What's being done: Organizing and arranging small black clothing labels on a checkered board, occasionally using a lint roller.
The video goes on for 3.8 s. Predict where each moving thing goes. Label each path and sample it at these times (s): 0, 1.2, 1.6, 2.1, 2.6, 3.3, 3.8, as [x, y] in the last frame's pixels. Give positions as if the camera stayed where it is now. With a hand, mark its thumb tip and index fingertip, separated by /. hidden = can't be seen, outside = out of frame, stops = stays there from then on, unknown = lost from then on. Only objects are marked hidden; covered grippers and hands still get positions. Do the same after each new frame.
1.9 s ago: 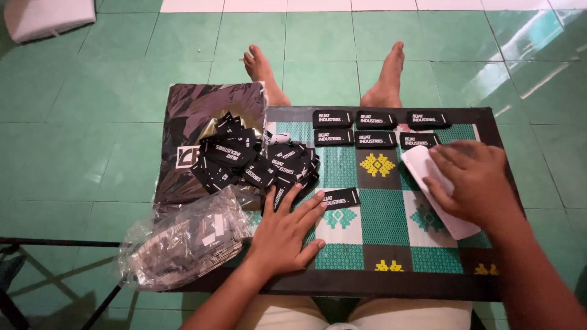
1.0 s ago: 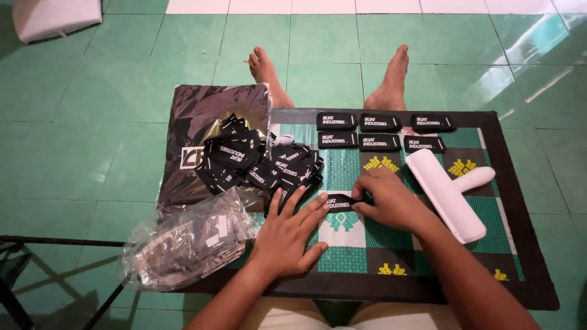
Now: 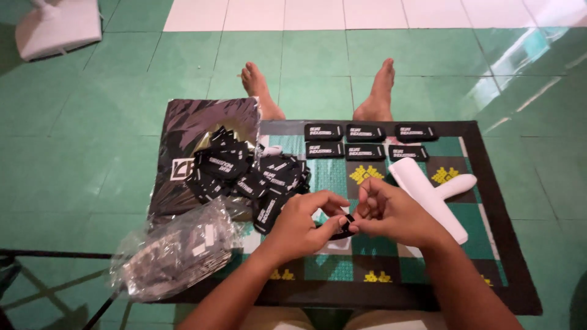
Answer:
black clothing label with white text: [340, 226] [346, 212] [346, 214] [340, 196] [342, 202] [345, 192] [346, 191]
left hand: [346, 221]/[348, 207] [345, 199]/[349, 184] [346, 197]/[350, 188] [331, 180]/[332, 171] [337, 188]/[336, 178] [325, 185]/[328, 179] [327, 185]/[330, 181]
right hand: [354, 226]/[357, 205] [364, 196]/[360, 205] [363, 196]/[358, 205] [341, 216]/[346, 211] [345, 217]/[353, 214] [363, 199]/[371, 180] [364, 197]/[364, 188]

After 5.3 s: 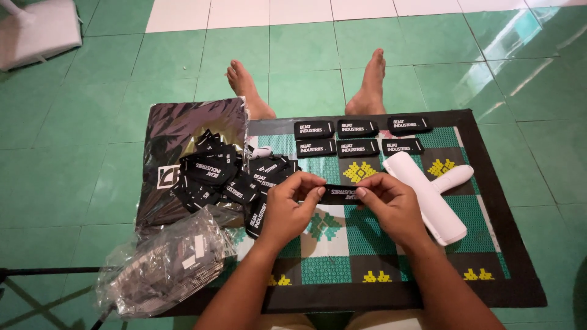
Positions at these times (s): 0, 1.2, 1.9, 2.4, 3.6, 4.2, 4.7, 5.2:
white lint roller: [427, 195] [427, 195] [427, 195] [427, 195] [427, 195] [423, 196] [381, 234] [352, 246]
black clothing label with white text: [340, 194] [337, 195] [335, 229] stops
left hand: [322, 188]/[325, 182] [319, 189]/[322, 184] [317, 228]/[318, 215] [318, 264]/[319, 240] [313, 271]/[321, 238] stops
right hand: [358, 192]/[358, 186] [353, 201]/[354, 186] [351, 231]/[344, 220] [353, 230]/[347, 220] [360, 233]/[354, 213] [408, 206]/[416, 159] [370, 233]/[375, 185] [335, 248]/[334, 204]

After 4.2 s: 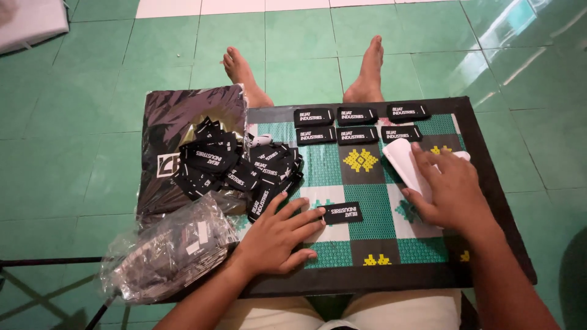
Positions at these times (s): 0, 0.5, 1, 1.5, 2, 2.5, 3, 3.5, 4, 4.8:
white lint roller: [422, 181] [382, 218] [353, 230] [370, 231] [393, 229] [352, 230] [369, 231] [392, 226] [350, 229] [399, 229]
right hand: [408, 191]/[415, 144] [371, 217]/[376, 170] [337, 232]/[336, 189] [354, 227]/[353, 188] [383, 226]/[385, 184] [336, 228]/[334, 189] [350, 229]/[350, 189] [381, 221]/[384, 180] [335, 226]/[333, 188] [385, 223]/[388, 182]

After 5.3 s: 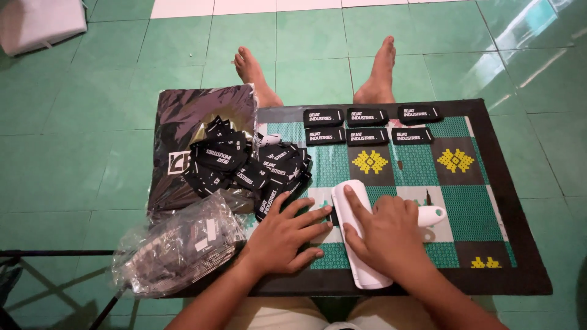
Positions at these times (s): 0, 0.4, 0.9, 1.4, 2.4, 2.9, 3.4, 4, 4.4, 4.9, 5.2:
white lint roller: [362, 232] [373, 233] [402, 235] [364, 231] [405, 235] [419, 176] stops
right hand: [346, 226]/[347, 188] [353, 226]/[352, 189] [386, 227]/[391, 187] [350, 226]/[348, 185] [384, 228]/[390, 187] [413, 172]/[405, 135] [411, 173]/[407, 144] [361, 218]/[357, 204] [365, 221]/[361, 204] [454, 183]/[436, 147] [444, 171]/[428, 162]

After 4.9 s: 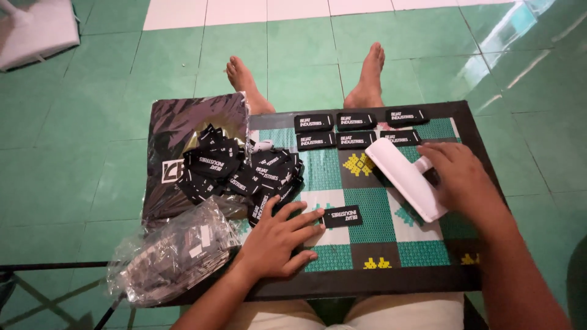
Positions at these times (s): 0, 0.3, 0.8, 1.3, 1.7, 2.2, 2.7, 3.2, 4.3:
white lint roller: [408, 178] [407, 180] [422, 222] stops
black clothing label with white text: [341, 216] [342, 217] [340, 216] [339, 217] [336, 217] [324, 219] [326, 219] [369, 165] [404, 129]
left hand: [317, 255]/[323, 229] [317, 255]/[323, 228] [316, 254]/[321, 228] [316, 255]/[322, 228] [314, 256]/[320, 227] [313, 253]/[318, 227] [311, 252]/[317, 224] [367, 186]/[360, 169] [389, 129]/[392, 120]
right hand: [441, 183]/[422, 148] [431, 172]/[416, 163] [452, 214]/[433, 204] [360, 224]/[353, 218] [364, 218]/[360, 215] [328, 217]/[316, 203] [329, 214]/[332, 212] [382, 155]/[381, 154] [420, 130]/[420, 118]

